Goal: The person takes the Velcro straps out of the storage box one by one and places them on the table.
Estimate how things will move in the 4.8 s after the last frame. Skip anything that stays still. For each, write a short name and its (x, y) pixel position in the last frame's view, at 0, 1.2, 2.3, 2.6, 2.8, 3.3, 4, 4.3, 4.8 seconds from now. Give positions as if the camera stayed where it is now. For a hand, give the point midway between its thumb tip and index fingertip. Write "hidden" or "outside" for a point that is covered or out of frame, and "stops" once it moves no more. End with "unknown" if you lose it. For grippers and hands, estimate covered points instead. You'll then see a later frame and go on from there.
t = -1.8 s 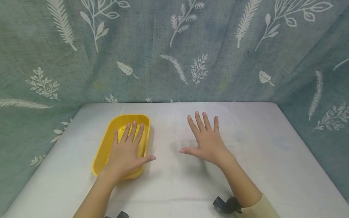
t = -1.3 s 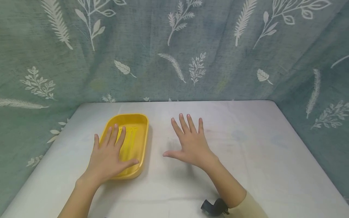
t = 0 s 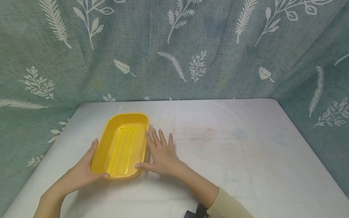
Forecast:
yellow plastic storage box: (122, 146) (121, 146) (129, 146) (131, 146) (133, 146) (139, 145) (147, 145) (151, 145) (158, 144)
yellow Velcro strap: (115, 151) (114, 152) (121, 152) (123, 151) (125, 151) (130, 151) (137, 151) (140, 151) (147, 150)
yellow Velcro strap: (120, 151) (119, 151) (126, 152) (128, 151) (130, 151) (135, 151) (142, 151) (146, 151) (152, 150)
left hand: (98, 154) (94, 156) (102, 157) (105, 157) (106, 157) (113, 156) (120, 156) (125, 155) (131, 156)
right hand: (135, 147) (133, 150) (142, 151) (146, 151) (147, 151) (153, 151) (160, 151) (164, 151) (171, 151)

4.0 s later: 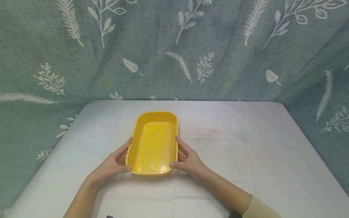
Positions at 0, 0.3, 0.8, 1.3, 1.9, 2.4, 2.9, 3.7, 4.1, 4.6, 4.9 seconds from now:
yellow plastic storage box: (153, 143) (157, 143) (164, 143) (170, 144) (179, 144) (188, 144) (195, 145) (202, 145) stops
yellow Velcro strap: (143, 148) (146, 148) (153, 148) (159, 148) (167, 149) (174, 149) (180, 150) (187, 150) stops
yellow Velcro strap: (148, 148) (152, 148) (158, 148) (164, 148) (172, 149) (179, 149) (185, 150) (192, 150) stops
left hand: (127, 153) (131, 152) (138, 153) (144, 153) (153, 153) (160, 153) (167, 152) (174, 151) (173, 146) (174, 143) (174, 143)
right hand: (166, 149) (170, 149) (177, 150) (184, 151) (193, 151) (201, 152) (209, 153) (216, 153) (217, 152) (219, 148) (220, 148)

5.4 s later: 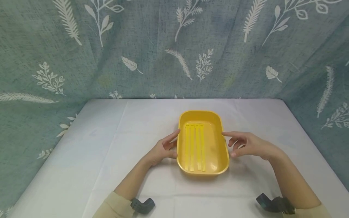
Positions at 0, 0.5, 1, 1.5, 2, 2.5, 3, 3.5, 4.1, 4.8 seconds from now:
yellow Velcro strap: (187, 147) (187, 147) (187, 147) (187, 147) (187, 147) (187, 147) (187, 147) (187, 147) (184, 142) (188, 130)
right hand: (220, 143) (211, 130) (198, 118) (186, 117) (182, 124) (181, 128) (180, 130) (180, 132) (176, 125) (180, 109)

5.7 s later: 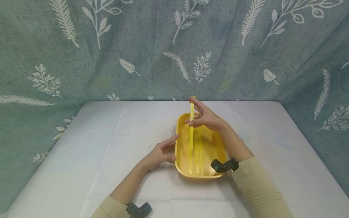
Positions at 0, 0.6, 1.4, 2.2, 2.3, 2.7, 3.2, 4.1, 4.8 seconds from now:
yellow Velcro strap: (191, 123) (203, 116) (229, 122) (237, 145) (237, 147) (233, 152) stops
right hand: (183, 110) (197, 102) (220, 107) (225, 132) (224, 133) (220, 137) (221, 138) stops

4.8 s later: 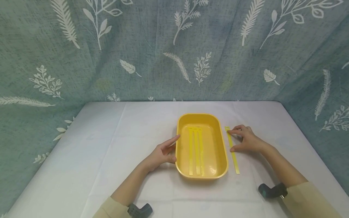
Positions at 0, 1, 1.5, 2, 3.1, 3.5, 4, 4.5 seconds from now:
yellow Velcro strap: (232, 150) (229, 134) stops
right hand: (222, 141) (219, 128) (212, 122) (198, 121) (183, 130) (180, 131) (179, 134) (179, 136)

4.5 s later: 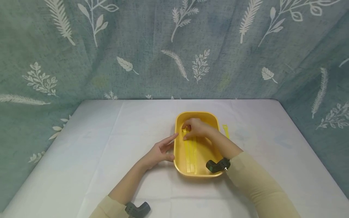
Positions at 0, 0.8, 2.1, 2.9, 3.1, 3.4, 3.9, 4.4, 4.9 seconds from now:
yellow Velcro strap: (187, 150) (180, 144) (193, 122) (204, 118) (210, 118) (220, 121) (233, 131) (242, 140) (244, 147)
right hand: (177, 134) (173, 127) (183, 107) (195, 105) (200, 105) (210, 109) (223, 118) (231, 128) (233, 135)

